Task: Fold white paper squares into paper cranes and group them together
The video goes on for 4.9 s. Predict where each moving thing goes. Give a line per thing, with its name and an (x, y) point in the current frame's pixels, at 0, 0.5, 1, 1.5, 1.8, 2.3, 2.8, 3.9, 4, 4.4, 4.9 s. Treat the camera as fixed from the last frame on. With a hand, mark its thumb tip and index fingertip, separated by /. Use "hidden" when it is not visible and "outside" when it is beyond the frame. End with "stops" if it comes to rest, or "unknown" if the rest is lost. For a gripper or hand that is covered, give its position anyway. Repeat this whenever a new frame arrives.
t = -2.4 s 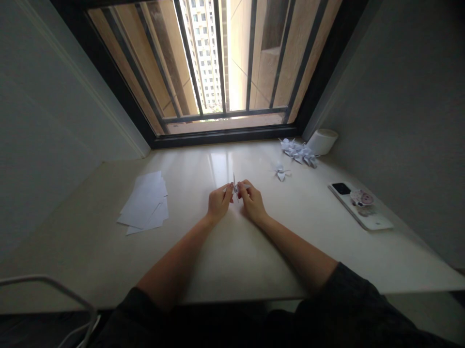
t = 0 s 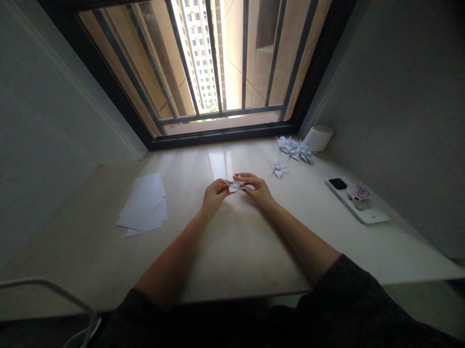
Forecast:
left hand: (234, 190)/(232, 185) (235, 193)/(237, 185) (237, 193)/(238, 187) (237, 193)/(238, 186) (236, 192)/(237, 186) (227, 185)/(227, 180) (231, 188)/(231, 183) (230, 187)/(231, 181) (230, 187)/(231, 181) (227, 184)/(226, 178) (233, 189)/(229, 175)
right hand: (238, 187)/(235, 178) (238, 187)/(234, 181) (241, 186)/(235, 185) (245, 189)/(247, 195) (243, 189)/(241, 195) (239, 181)/(234, 195) (233, 188)/(232, 194) (230, 197)/(235, 198) (230, 196)/(234, 197) (237, 186)/(238, 183) (245, 183)/(244, 182)

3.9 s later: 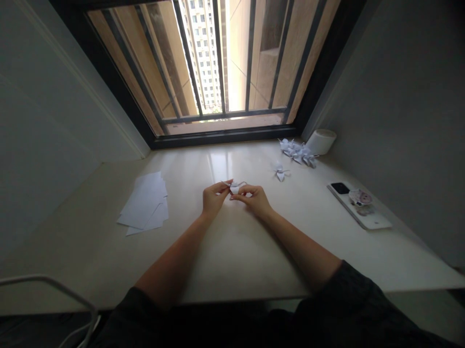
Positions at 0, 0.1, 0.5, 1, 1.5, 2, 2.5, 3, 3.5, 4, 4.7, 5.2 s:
white paper crane: (235, 189) (235, 188) (231, 184) (237, 185) (284, 173) (281, 179) stops
white paper square: (144, 206) (144, 206) (144, 206) (144, 206) (144, 206) (144, 206) (144, 206) (144, 206) (144, 206) (145, 209) (190, 173) (226, 181)
left hand: (232, 188)/(232, 182) (231, 188)/(233, 182) (228, 185)/(228, 179) (235, 190)/(231, 176) (238, 195)/(238, 189) (236, 195)/(237, 191) (236, 195)/(237, 191) (236, 190)/(237, 189) (227, 186)/(228, 181) (154, 214)/(149, 201) (188, 166)/(191, 167) (223, 178)/(225, 178)
right hand: (231, 198)/(236, 200) (232, 197)/(235, 199) (239, 187)/(240, 184) (247, 184)/(246, 183) (297, 172)/(295, 172) (293, 175)/(290, 174) (295, 174)/(291, 170) (267, 176)/(265, 175) (241, 192)/(236, 187) (239, 192)/(234, 187) (232, 192)/(231, 184) (235, 187)/(234, 189)

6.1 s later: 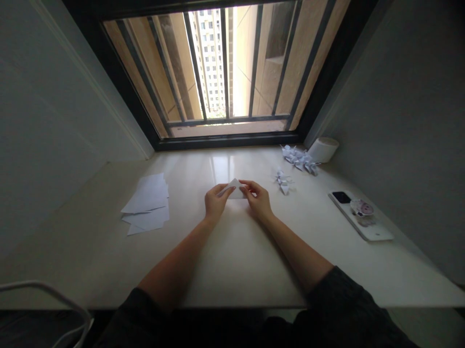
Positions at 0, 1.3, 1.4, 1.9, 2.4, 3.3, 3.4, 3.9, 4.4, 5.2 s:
white paper square: (234, 189) (236, 192) (236, 193) (238, 189) (239, 190) (233, 190) (233, 190) (238, 183) stops
left hand: (234, 188)/(233, 186) (233, 189)/(234, 188) (233, 188)/(234, 188) (230, 186)/(232, 186) (230, 186)/(232, 187) (225, 186)/(227, 189) (224, 186)/(226, 188) (231, 186)/(229, 180) (235, 188)/(236, 193) (233, 188)/(231, 197)
right hand: (242, 188)/(240, 182) (244, 189)/(239, 183) (243, 189)/(238, 184) (235, 191)/(234, 192) (236, 191)/(234, 191) (232, 196)/(235, 200) (232, 196)/(236, 200) (237, 190)/(241, 197) (243, 185)/(245, 194) (258, 177)/(255, 184)

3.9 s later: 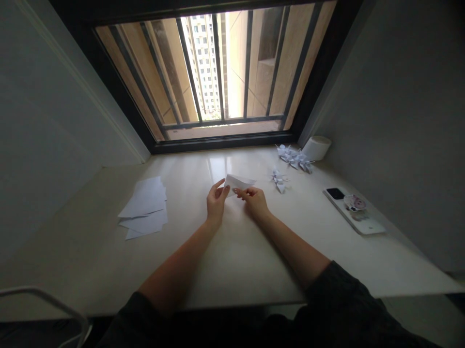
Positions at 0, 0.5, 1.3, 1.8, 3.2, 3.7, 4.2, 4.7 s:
white paper square: (235, 184) (236, 181) (237, 182) (237, 182) (237, 179) (241, 177) (241, 172) (225, 187)
left hand: (229, 187)/(226, 181) (232, 189)/(234, 193) (231, 188)/(229, 198) (230, 188)/(228, 198) (227, 185)/(228, 191) (226, 186)/(228, 189) (221, 184)/(227, 186) (219, 184)/(228, 185)
right hand: (235, 191)/(238, 197) (241, 185)/(243, 194) (255, 177)/(252, 184) (259, 174)/(252, 175) (247, 182)/(248, 187) (253, 178)/(254, 186) (251, 180)/(250, 180) (230, 203)/(231, 186)

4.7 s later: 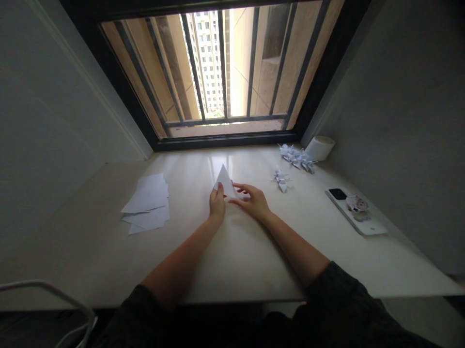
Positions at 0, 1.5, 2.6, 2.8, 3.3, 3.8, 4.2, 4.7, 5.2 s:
white paper square: (227, 185) (231, 183) (242, 182) (236, 183) (226, 182) (234, 175) (235, 178) (238, 181) (236, 177)
left hand: (221, 182)/(230, 183) (228, 183)/(225, 175) (232, 185)/(229, 190) (223, 182)/(222, 184) (210, 179)/(213, 184) (208, 178)/(212, 185) (229, 183)/(216, 173) (226, 182)/(220, 184) (226, 181)/(224, 184)
right hand: (231, 201)/(233, 184) (239, 193)/(236, 190) (250, 183)/(255, 172) (246, 187)/(243, 177) (242, 187)/(238, 185) (251, 178)/(250, 182) (248, 181)/(252, 185) (251, 179)/(253, 182) (249, 180)/(255, 186)

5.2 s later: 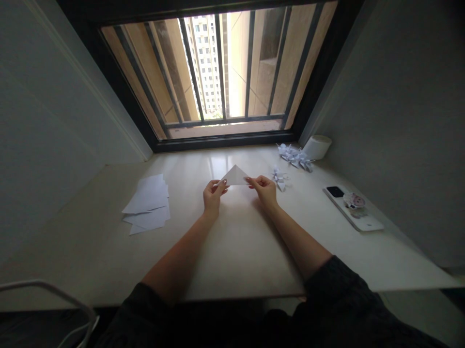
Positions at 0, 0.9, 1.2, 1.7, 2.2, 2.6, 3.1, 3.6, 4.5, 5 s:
white paper square: (235, 177) (234, 181) (235, 183) (233, 186) (235, 189) (237, 190) (238, 191) (237, 187) (234, 187) (233, 187)
left hand: (225, 181)/(223, 183) (226, 182)/(223, 177) (229, 183)/(226, 179) (230, 184)/(227, 179) (232, 185)/(229, 180) (234, 187)/(232, 182) (234, 189)/(233, 186) (230, 184)/(229, 188) (228, 184)/(226, 194) (225, 182)/(224, 192)
right hand: (248, 179)/(254, 185) (244, 182)/(244, 178) (246, 181)/(245, 178) (243, 184)/(242, 178) (243, 184)/(241, 180) (244, 184)/(242, 181) (244, 184)/(241, 183) (234, 190)/(236, 190) (235, 190)/(240, 197) (236, 191)/(238, 196)

